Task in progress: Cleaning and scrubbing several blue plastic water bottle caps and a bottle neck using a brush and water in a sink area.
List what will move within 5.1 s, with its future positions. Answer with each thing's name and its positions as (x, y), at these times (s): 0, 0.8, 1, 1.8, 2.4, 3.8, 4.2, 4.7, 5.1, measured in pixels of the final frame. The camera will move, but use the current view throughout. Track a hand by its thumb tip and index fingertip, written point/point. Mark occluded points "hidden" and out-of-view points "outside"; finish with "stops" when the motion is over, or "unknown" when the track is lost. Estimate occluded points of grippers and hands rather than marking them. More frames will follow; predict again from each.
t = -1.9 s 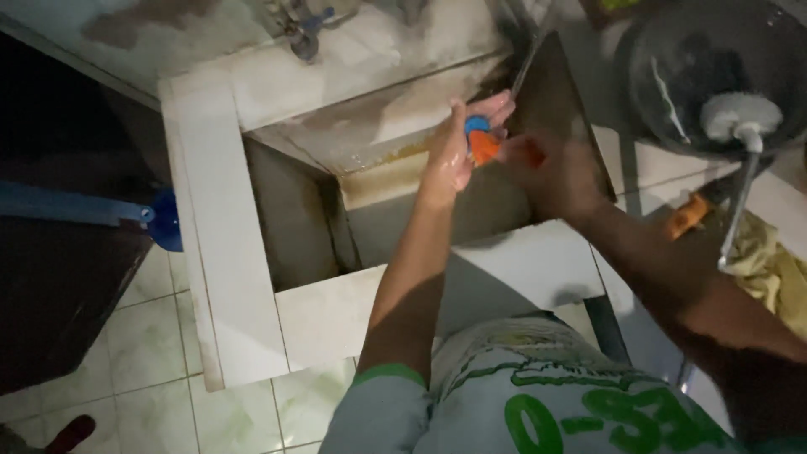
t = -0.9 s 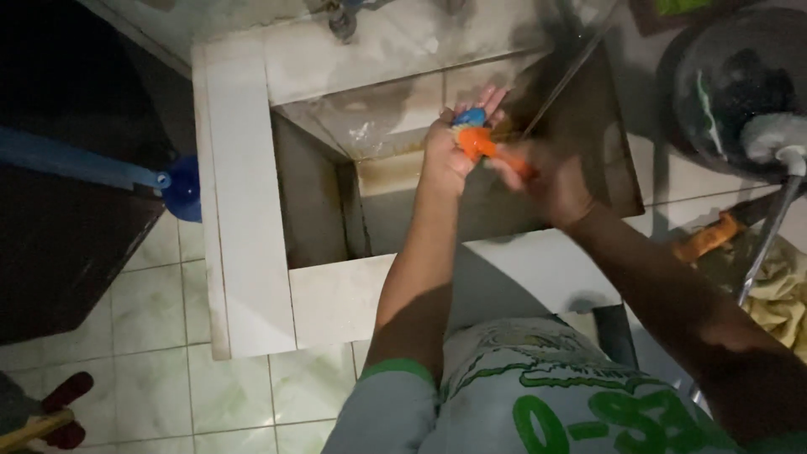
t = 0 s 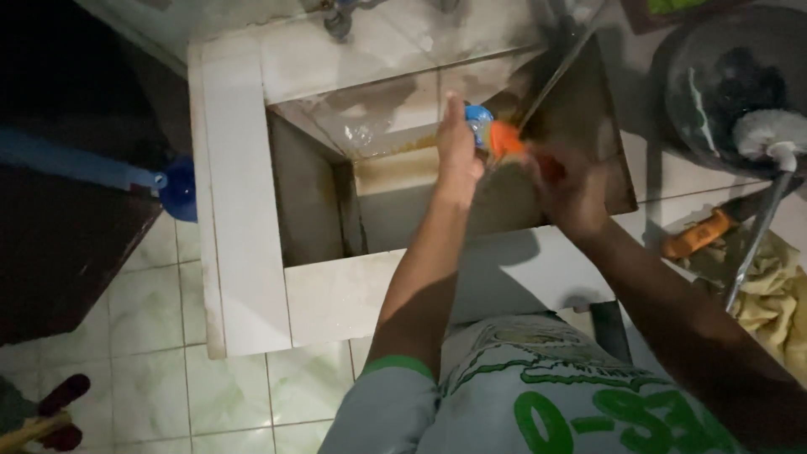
blue plastic bottle cap: (477, 124) (582, 148) (605, 144) (491, 171) (438, 156) (461, 186) (471, 142) (458, 130) (449, 129)
orange scrub brush: (520, 149) outside hidden hidden hidden hidden hidden hidden hidden
white and green toothbrush: (700, 107) (700, 107) (700, 107) (571, 157) (474, 194) (469, 165) (454, 194) (466, 157) (468, 162)
left hand: (450, 93)/(469, 100) (579, 115)/(575, 127) (599, 121)/(608, 123) (475, 146)/(498, 148) (401, 136)/(444, 138) (480, 168)/(483, 199) (439, 103)/(487, 127) (439, 109)/(446, 103) (428, 100)/(444, 93)
right hand: (524, 157)/(533, 147) (760, 87)/(777, 79) (758, 114)/(766, 98) (751, 105)/(757, 102) (497, 203)/(486, 200) (506, 117)/(519, 138) (524, 133)/(542, 134) (481, 173)/(480, 170) (486, 177)/(485, 175)

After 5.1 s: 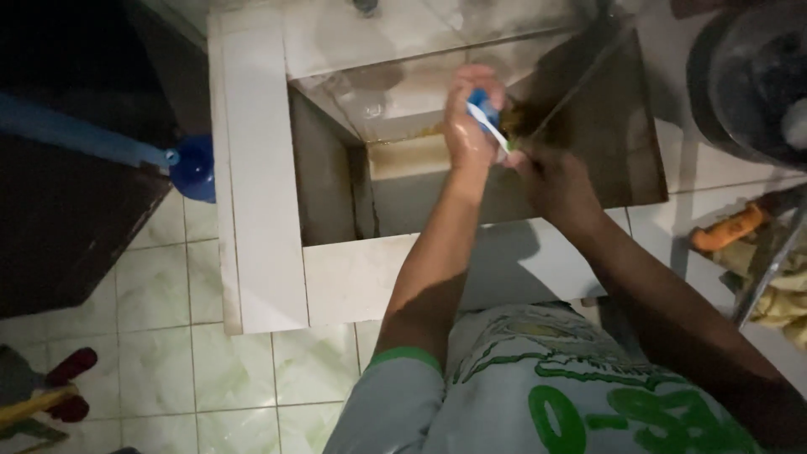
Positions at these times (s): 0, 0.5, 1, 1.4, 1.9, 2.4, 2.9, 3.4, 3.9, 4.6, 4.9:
blue plastic bottle cap: (483, 108) (490, 115) (500, 119) (517, 151) (514, 158) (508, 144) (499, 128) (495, 126) (503, 116) (517, 112) (512, 125)
white and green toothbrush: (503, 143) (518, 155) (522, 165) (560, 117) (563, 143) (549, 138) (538, 141) (560, 144) (545, 156) (521, 160) (565, 137)
left hand: (464, 77)/(481, 70) (451, 71)/(495, 82) (461, 79)/(518, 108) (509, 98)/(538, 134) (517, 109)/(536, 157) (501, 89)/(539, 146) (451, 98)/(515, 90) (445, 94)/(517, 84) (464, 81)/(529, 91) (490, 80)/(533, 89) (487, 79)/(536, 101)
right hand: (518, 161)/(516, 159) (529, 171)/(526, 167) (545, 184)/(541, 180) (572, 132)/(568, 102) (589, 154)/(588, 144) (582, 155)/(579, 142) (547, 166)/(549, 159) (567, 153)/(576, 144) (563, 177)/(565, 170) (531, 160)/(523, 192) (588, 171)/(587, 155)

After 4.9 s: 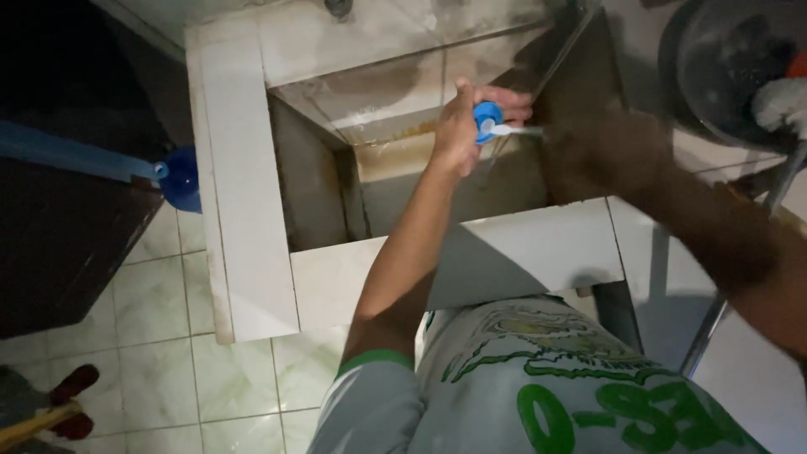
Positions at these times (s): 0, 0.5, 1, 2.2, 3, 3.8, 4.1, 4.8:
blue plastic bottle cap: (485, 122) (479, 135) (472, 101) (531, 108) hidden (534, 97) (532, 97) (508, 106)
white and green toothbrush: (540, 131) (532, 113) (498, 135) (579, 107) (715, 69) stops
left hand: (457, 78)/(507, 97) (464, 82)/(507, 127) (431, 79)/(478, 76) (519, 58)/(539, 93) (514, 51)/(514, 36) (500, 89)/(527, 76) (505, 91)/(523, 94) (503, 114)/(501, 101)
right hand: (565, 163)/(564, 148) (576, 150)/(580, 132) (502, 153)/(517, 161) (597, 129)/(604, 126) (524, 57)/(514, 60) (528, 83)/(520, 85) (519, 106)/(522, 88) (553, 85)/(527, 90)

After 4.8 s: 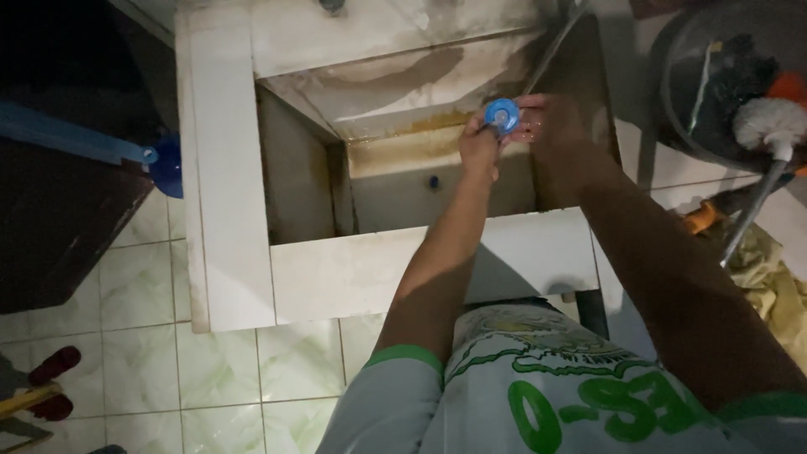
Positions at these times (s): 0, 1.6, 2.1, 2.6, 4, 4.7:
blue plastic bottle cap: (501, 116) (479, 110) (501, 114) (521, 111) (527, 110) (497, 125)
left hand: (496, 123)/(495, 109) (462, 113)/(470, 105) (489, 117)/(497, 116) (514, 120)/(516, 112) (525, 117)/(525, 110) (502, 129)/(495, 121)
right hand: (544, 98)/(519, 102) (512, 101)/(509, 100) (515, 128)/(505, 120) (532, 132)/(520, 133) (536, 123)/(531, 103) (512, 129)/(506, 111)

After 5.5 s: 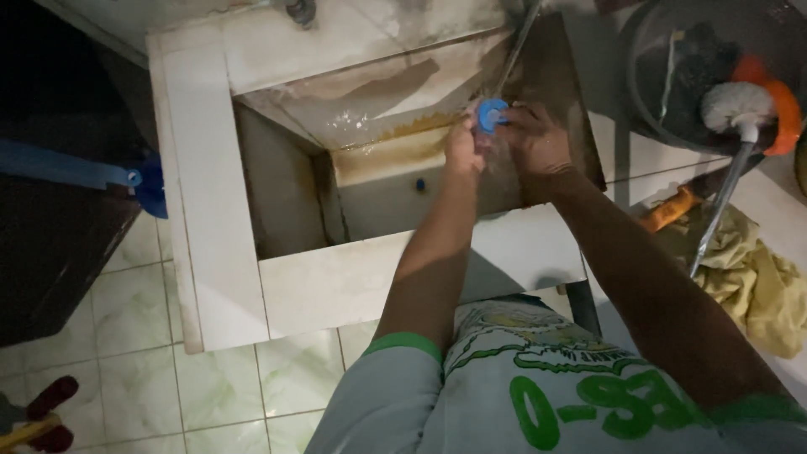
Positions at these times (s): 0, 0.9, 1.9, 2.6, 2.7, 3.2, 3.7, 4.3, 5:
blue plastic bottle cap: (492, 115) (490, 110) (498, 111) (503, 99) (501, 106) (519, 97) (583, 129) outside outside
left hand: (470, 117)/(477, 102) (478, 116)/(478, 98) (502, 116)/(500, 93) (499, 107)/(502, 88) (498, 109)/(508, 91) (500, 120)/(497, 105) (560, 140)/(550, 106) outside outside
right hand: (514, 137)/(500, 132) (502, 110)/(498, 109) (517, 102)/(502, 119) (510, 100)/(502, 103) (514, 92)/(503, 98) (505, 102)/(520, 88) (559, 131)/(601, 111) outside outside

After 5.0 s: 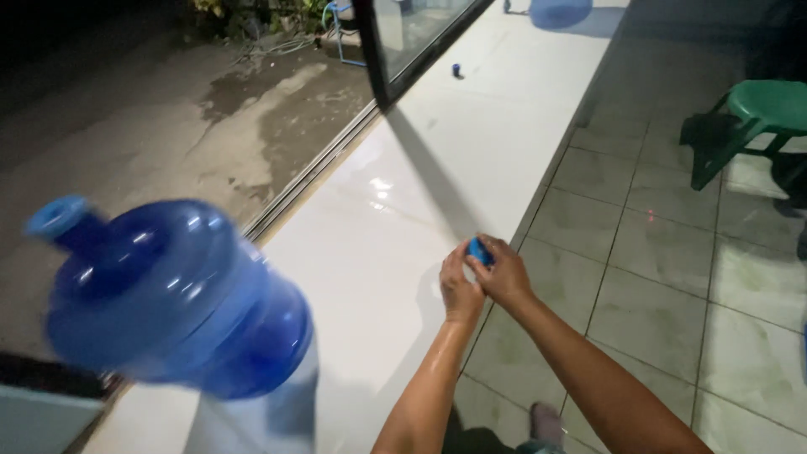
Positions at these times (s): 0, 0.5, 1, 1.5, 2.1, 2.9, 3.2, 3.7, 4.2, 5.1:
blue plastic bottle cap: (479, 251) (619, 141) (631, 37) outside outside outside outside outside hidden hidden
left hand: (475, 262)/(465, 240) (612, 158)/(611, 130) (616, 60)/(629, 30) outside outside outside outside outside outside (611, 140)/(622, 128)
right hand: (466, 258)/(479, 234) (610, 151)/(617, 123) (621, 50)/(635, 29) outside outside outside outside outside outside (603, 141)/(609, 123)

